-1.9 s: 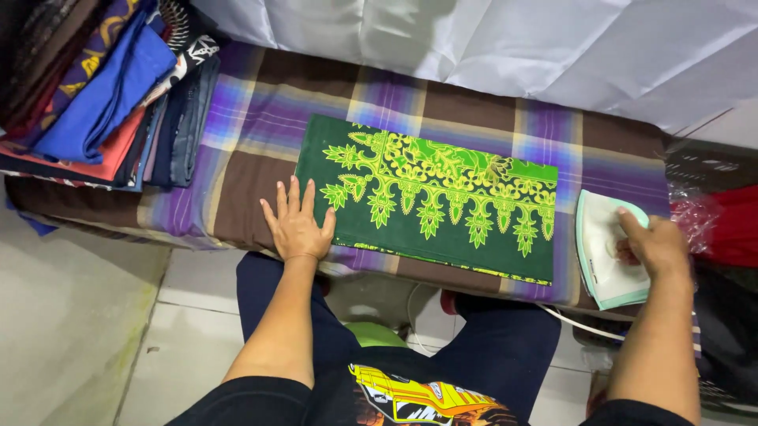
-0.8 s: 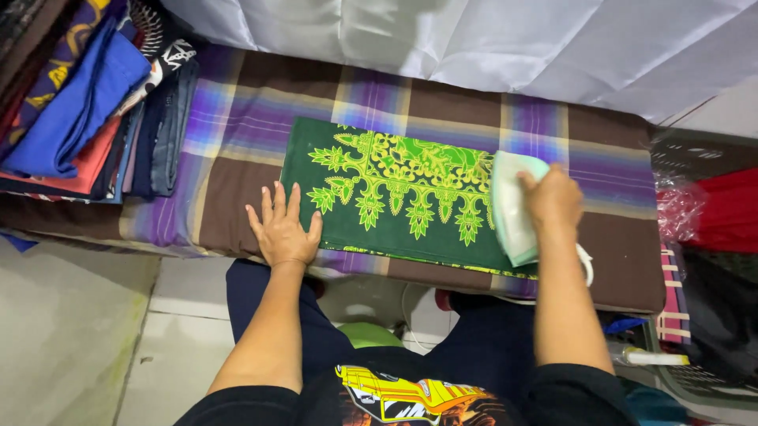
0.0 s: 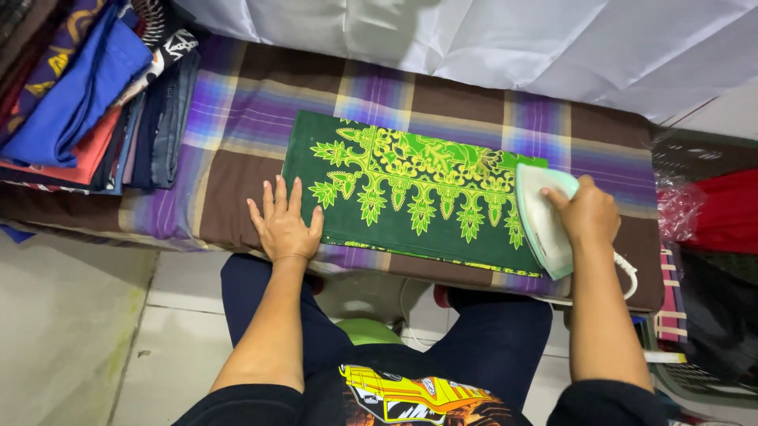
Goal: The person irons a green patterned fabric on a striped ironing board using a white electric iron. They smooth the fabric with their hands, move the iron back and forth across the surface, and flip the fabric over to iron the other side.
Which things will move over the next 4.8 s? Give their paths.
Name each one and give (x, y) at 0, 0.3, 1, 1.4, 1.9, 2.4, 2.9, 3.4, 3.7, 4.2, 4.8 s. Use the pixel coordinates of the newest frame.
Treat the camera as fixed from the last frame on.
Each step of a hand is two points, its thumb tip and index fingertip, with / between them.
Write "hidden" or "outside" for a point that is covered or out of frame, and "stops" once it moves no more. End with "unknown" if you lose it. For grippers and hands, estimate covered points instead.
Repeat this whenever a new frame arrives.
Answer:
white and mint electric iron: (552, 217) (548, 193) (512, 186) (510, 213) (508, 238) (531, 169) (526, 173) (513, 212) (514, 172) (512, 228) (542, 183)
right hand: (546, 191)/(576, 194) (531, 165)/(562, 171) (487, 181)/(507, 177) (483, 212)/(505, 208) (480, 240)/(514, 229) (499, 152)/(544, 152) (499, 153)/(531, 153) (485, 214)/(518, 203) (482, 154)/(525, 155) (483, 226)/(511, 217) (517, 158)/(560, 163)

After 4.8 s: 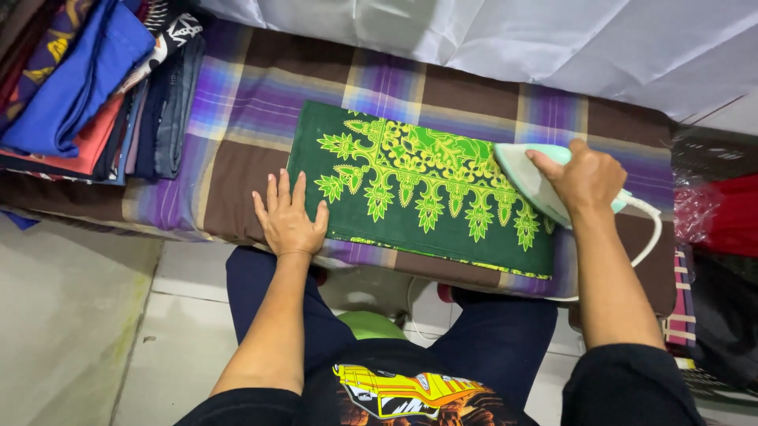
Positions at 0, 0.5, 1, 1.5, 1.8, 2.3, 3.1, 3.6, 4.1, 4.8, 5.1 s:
white and mint electric iron: (553, 181) (550, 182) (568, 211) (570, 225) (585, 219) (612, 220) (612, 220) (612, 220) (612, 220) (604, 218) (537, 193)
right hand: (528, 154)/(573, 160) (526, 150)/(568, 160) (542, 191)/(587, 193) (545, 212)/(583, 205) (562, 193)/(607, 203) (478, 234)/(493, 200) (510, 239)/(535, 227) (490, 232)/(518, 212) (493, 249)/(516, 231) (598, 190)/(628, 208) (528, 167)/(565, 173)

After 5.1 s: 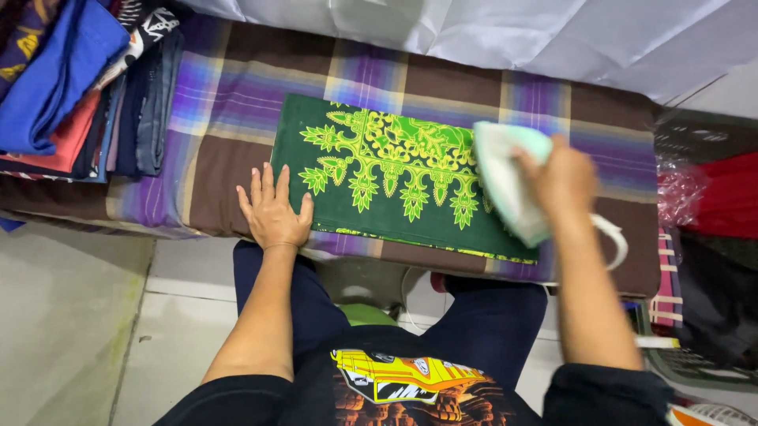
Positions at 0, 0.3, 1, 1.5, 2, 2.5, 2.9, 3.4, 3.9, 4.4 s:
white and mint electric iron: (521, 179) (463, 194) (550, 180) (542, 177) (453, 174) (529, 190) (483, 172) (338, 125) (311, 125) (313, 177)
left hand: (307, 196)/(286, 167) (307, 196)/(285, 168) (306, 196)/(285, 168) (306, 194)/(287, 166) (306, 197)/(285, 168) (307, 197)/(285, 169) (306, 197)/(285, 169) (306, 197)/(284, 170) (304, 196)/(271, 164) (300, 205)/(255, 167)
right hand: (512, 154)/(549, 158) (446, 175)/(474, 171) (542, 159)/(578, 165) (531, 156)/(566, 156) (432, 161)/(463, 156) (520, 169)/(558, 176) (470, 151)/(507, 153) (314, 115)/(345, 101) (289, 121)/(315, 107) (289, 181)/(311, 160)

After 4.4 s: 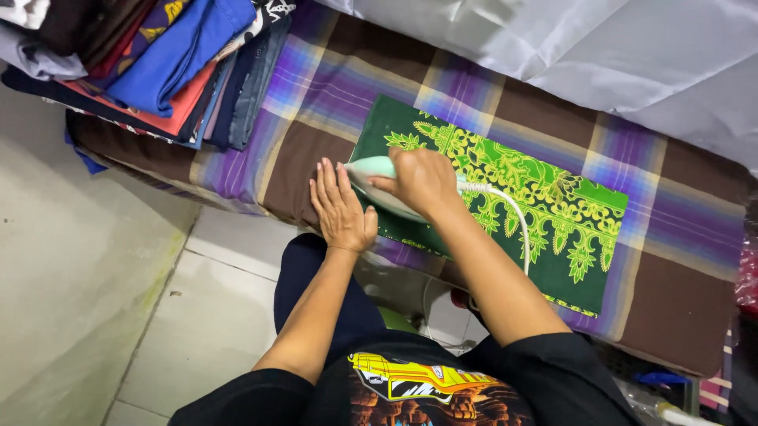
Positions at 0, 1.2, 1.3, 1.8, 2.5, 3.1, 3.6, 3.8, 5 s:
white and mint electric iron: (398, 187) (496, 174) (489, 177) (494, 253) (472, 254) (586, 216) (598, 246) (588, 269) (544, 187)
left hand: (371, 209)/(341, 164) (377, 210)/(367, 176) stops
right hand: (374, 186)/(398, 169) (474, 156)/(504, 152) (471, 164)/(499, 157) (480, 255)/(503, 236) (449, 249)/(477, 240) (569, 186)/(609, 198) (585, 226)/(615, 234) (571, 256)/(598, 259) (525, 161)/(560, 168)

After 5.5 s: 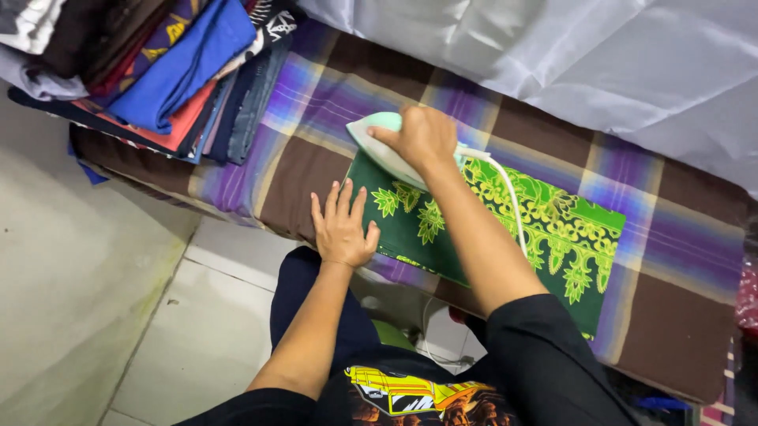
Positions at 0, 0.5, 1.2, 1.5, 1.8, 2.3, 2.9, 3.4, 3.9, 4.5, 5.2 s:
white and mint electric iron: (398, 147) (468, 172) (507, 239) (367, 214) (387, 226) (577, 318) (393, 247) (606, 326) (402, 201) (574, 254) (442, 185)
left hand: (371, 224)/(364, 189) (372, 223)/(365, 189) (295, 185)/(291, 176) stops
right hand: (369, 133)/(402, 130) (446, 151)/(486, 149) (491, 208)/(525, 206) (334, 208)/(373, 196) (361, 223)/(396, 209) (566, 291)/(594, 307) (363, 244)/(404, 235) (603, 298)/(632, 321) (375, 189)/(412, 182) (571, 221)/(610, 242) (418, 164)/(455, 165)

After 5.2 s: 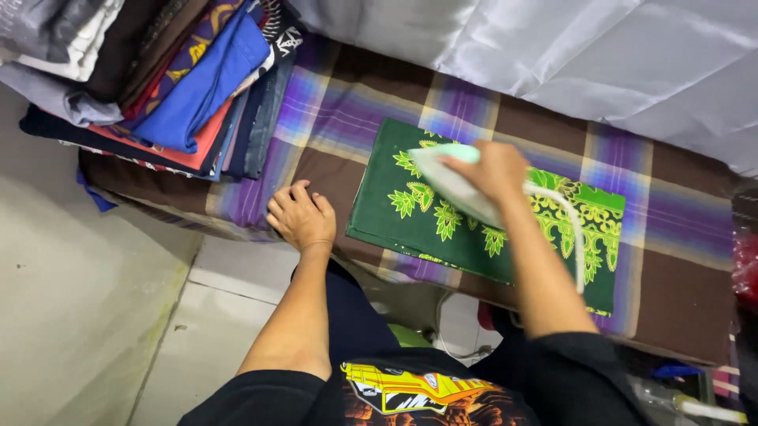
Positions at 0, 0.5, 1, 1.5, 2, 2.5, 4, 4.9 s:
white and mint electric iron: (462, 180) (429, 168) (627, 241) (597, 230) (420, 159) (448, 162) (398, 181) (623, 275)
right hand: (439, 161)/(472, 159) (407, 153)/(437, 147) (624, 204)/(655, 236) (589, 197)/(617, 221) (397, 144)/(427, 141) (428, 145)/(456, 142) (379, 175)/(406, 162) (614, 252)/(641, 252)

